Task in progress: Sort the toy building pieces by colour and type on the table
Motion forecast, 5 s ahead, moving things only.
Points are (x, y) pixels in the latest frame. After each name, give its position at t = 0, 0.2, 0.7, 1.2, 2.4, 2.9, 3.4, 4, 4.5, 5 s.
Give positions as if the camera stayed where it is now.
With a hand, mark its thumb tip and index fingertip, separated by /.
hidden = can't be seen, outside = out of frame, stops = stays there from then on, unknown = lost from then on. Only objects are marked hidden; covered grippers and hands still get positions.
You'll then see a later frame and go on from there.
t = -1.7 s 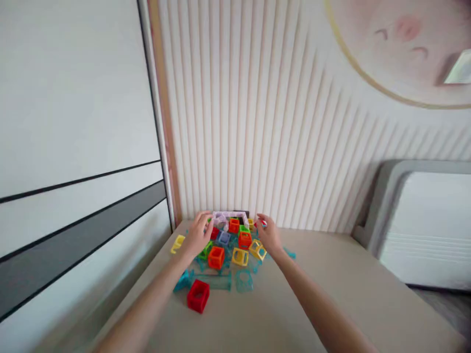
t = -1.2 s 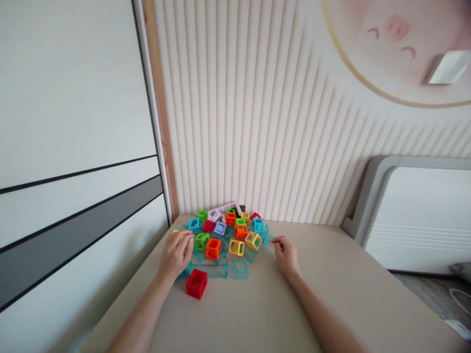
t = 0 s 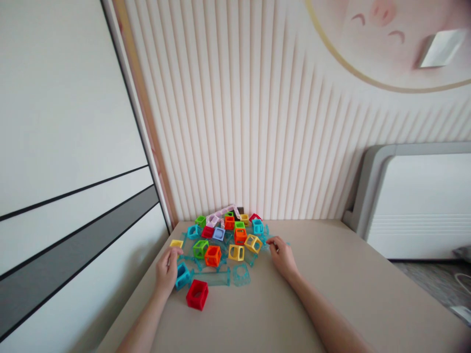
yellow cube block: (253, 243) (253, 243) (253, 243) (253, 243) (253, 243) (257, 240) (269, 240) (245, 261) (248, 278) (258, 286)
left hand: (175, 250)/(181, 254) (170, 252)/(181, 254) (165, 256)/(176, 255) (156, 257)/(165, 253) (256, 284)/(257, 265) (261, 277)/(258, 258) (256, 276)/(256, 251) (241, 260)/(242, 248) (245, 266)/(258, 266) (256, 274)/(268, 275)
right hand: (272, 244)/(266, 245) (271, 243)/(265, 243) (271, 242)/(264, 243) (270, 241)/(264, 242) (256, 250)/(257, 238) (256, 246)/(261, 238) (268, 247)/(275, 236) (254, 274)/(252, 252) (240, 262)/(237, 241) (241, 265)/(241, 253)

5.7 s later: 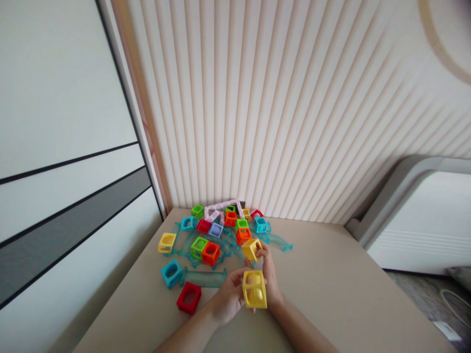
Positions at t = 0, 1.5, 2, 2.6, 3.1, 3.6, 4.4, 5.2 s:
yellow cube block: (255, 289) (244, 256) (239, 260) (241, 262) (239, 264) (240, 259) (250, 256) (254, 253)
yellow cube block: (252, 249) (261, 255) (251, 279) (258, 268) (268, 268) (256, 263) (254, 277) (258, 274)
left hand: (251, 281)/(259, 277) (241, 264)/(238, 241) (229, 248)/(239, 247) (249, 270)/(249, 256) (245, 267)/(247, 255) (249, 269)/(244, 251) (249, 273)/(246, 257) (244, 262)/(247, 255)
right hand: (250, 261)/(254, 256) (265, 269)/(262, 253) (263, 291)/(253, 280) (273, 270)/(264, 263) (278, 266)/(271, 259) (257, 270)/(258, 251) (261, 262)/(249, 267) (266, 258)/(251, 261)

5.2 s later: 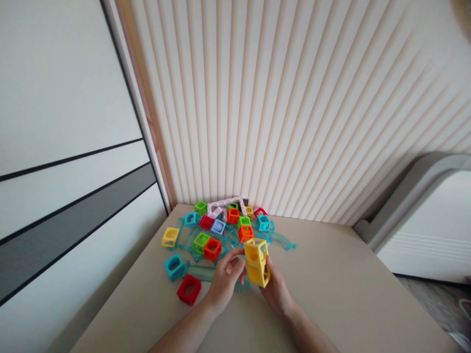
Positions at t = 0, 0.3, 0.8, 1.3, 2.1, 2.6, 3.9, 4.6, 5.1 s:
yellow cube block: (255, 251) (260, 255) (253, 260) (252, 260) (260, 252) (256, 253) (251, 262) (243, 259) (246, 265)
yellow cube block: (258, 273) (263, 277) (258, 282) (258, 283) (265, 273) (262, 273) (267, 276) (259, 270) (262, 277)
yellow cube block: (170, 237) (170, 237) (171, 236) (163, 235) (235, 265) (235, 265) (241, 279) (237, 281) (239, 285)
left hand: (244, 260)/(249, 254) (179, 231)/(183, 229) (180, 244)/(172, 226) (172, 237)/(160, 224) (235, 258)/(237, 270) (241, 282)/(236, 253) (248, 273)/(248, 260) (234, 265)/(240, 256) (236, 268)/(243, 259)
right hand: (267, 257)/(252, 260) (270, 260)/(257, 259) (266, 265)/(253, 266) (264, 264)/(252, 264) (271, 257)/(261, 258) (267, 258)/(256, 255) (261, 270)/(257, 260) (255, 209)/(252, 210) (251, 214)/(251, 214)

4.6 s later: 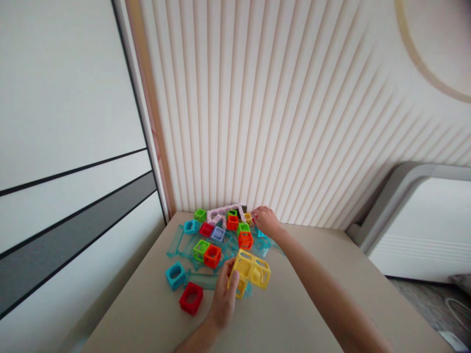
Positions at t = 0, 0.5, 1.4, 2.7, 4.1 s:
yellow cube block: (244, 264) (247, 269) (245, 266) (237, 245) (240, 249)
yellow cube block: (260, 274) (263, 280) (261, 275) (250, 241) (255, 248)
yellow cube block: (239, 285) (241, 289) (239, 287) (240, 262) (241, 267)
yellow cube block: (248, 218) (248, 218) (253, 208) (257, 258) (258, 266)
left hand: (236, 269)/(241, 261) (238, 272)/(244, 264) (237, 270)/(241, 261) (233, 251)/(240, 245) (241, 258)/(236, 243)
right hand: (254, 215)/(251, 216) (249, 220)/(249, 220) (258, 208)/(257, 206) (256, 263)/(255, 247) (261, 258)/(254, 255)

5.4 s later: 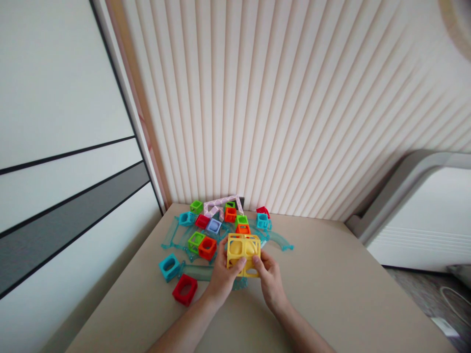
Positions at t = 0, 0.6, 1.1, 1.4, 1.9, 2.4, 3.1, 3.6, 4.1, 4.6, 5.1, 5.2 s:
yellow cube block: (236, 245) (239, 248) (244, 262) (237, 257) (238, 259) (239, 267) (241, 268) (278, 226) (307, 211) (305, 215) (304, 219) (304, 219)
yellow cube block: (252, 246) (256, 246) (262, 262) (251, 247) (248, 246) (243, 246) (245, 246) (291, 222) (318, 213) (317, 216) (316, 221) (316, 221)
yellow cube block: (235, 265) (240, 259) (244, 269) (240, 267) (245, 274) (250, 281) (252, 281) (287, 228) (309, 215) (307, 209) stops
yellow cube block: (252, 266) (258, 256) (264, 267) (256, 255) (259, 260) (258, 259) (261, 258) (299, 223) (320, 216) (319, 210) (319, 214) (319, 214)
left hand: (246, 257)/(235, 237) (253, 265)/(245, 246) (255, 282)/(252, 261) (245, 265)/(240, 249) (240, 269)/(236, 250) (239, 281)/(242, 259) (236, 273)/(242, 260) (244, 265)/(247, 253) (249, 273)/(259, 264) (252, 276)/(263, 269) (255, 292)/(268, 289) (247, 295)/(259, 290)
right hand: (254, 255)/(247, 250) (257, 259)/(256, 240) (255, 279)/(259, 245) (245, 278)/(260, 244) (234, 285)/(262, 245) (238, 292)/(257, 244) (237, 287)/(255, 248) (272, 233)/(293, 219) (301, 215)/(317, 214) (298, 218)/(321, 217) (308, 238)/(319, 232) (305, 242)/(311, 234)

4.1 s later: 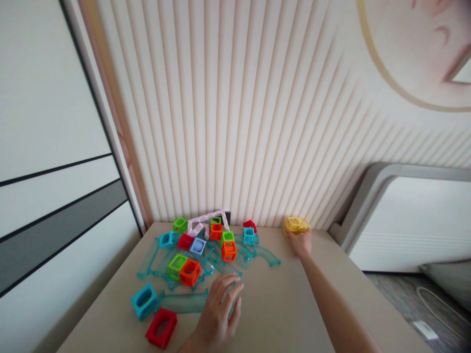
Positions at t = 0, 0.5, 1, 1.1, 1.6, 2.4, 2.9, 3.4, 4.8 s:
orange cube block: (190, 273) (190, 273) (190, 273) (190, 273) (190, 273) (190, 274) (196, 271) (213, 272) (210, 268)
left hand: (233, 298)/(243, 286) (237, 301)/(248, 291) (240, 320)/(253, 315) (230, 325)/(244, 318) (178, 287)/(183, 269) (178, 278)/(189, 261) (177, 279)/(188, 261) (198, 288)/(206, 262) (217, 275)/(211, 256)
right hand: (286, 227)/(301, 225) (284, 230)/(305, 228) (294, 251)/(304, 243) (290, 255)/(296, 246) (217, 283)/(210, 277) (189, 291)/(186, 271) (197, 285)/(196, 263) (212, 288)/(221, 265) (226, 259)/(227, 253)

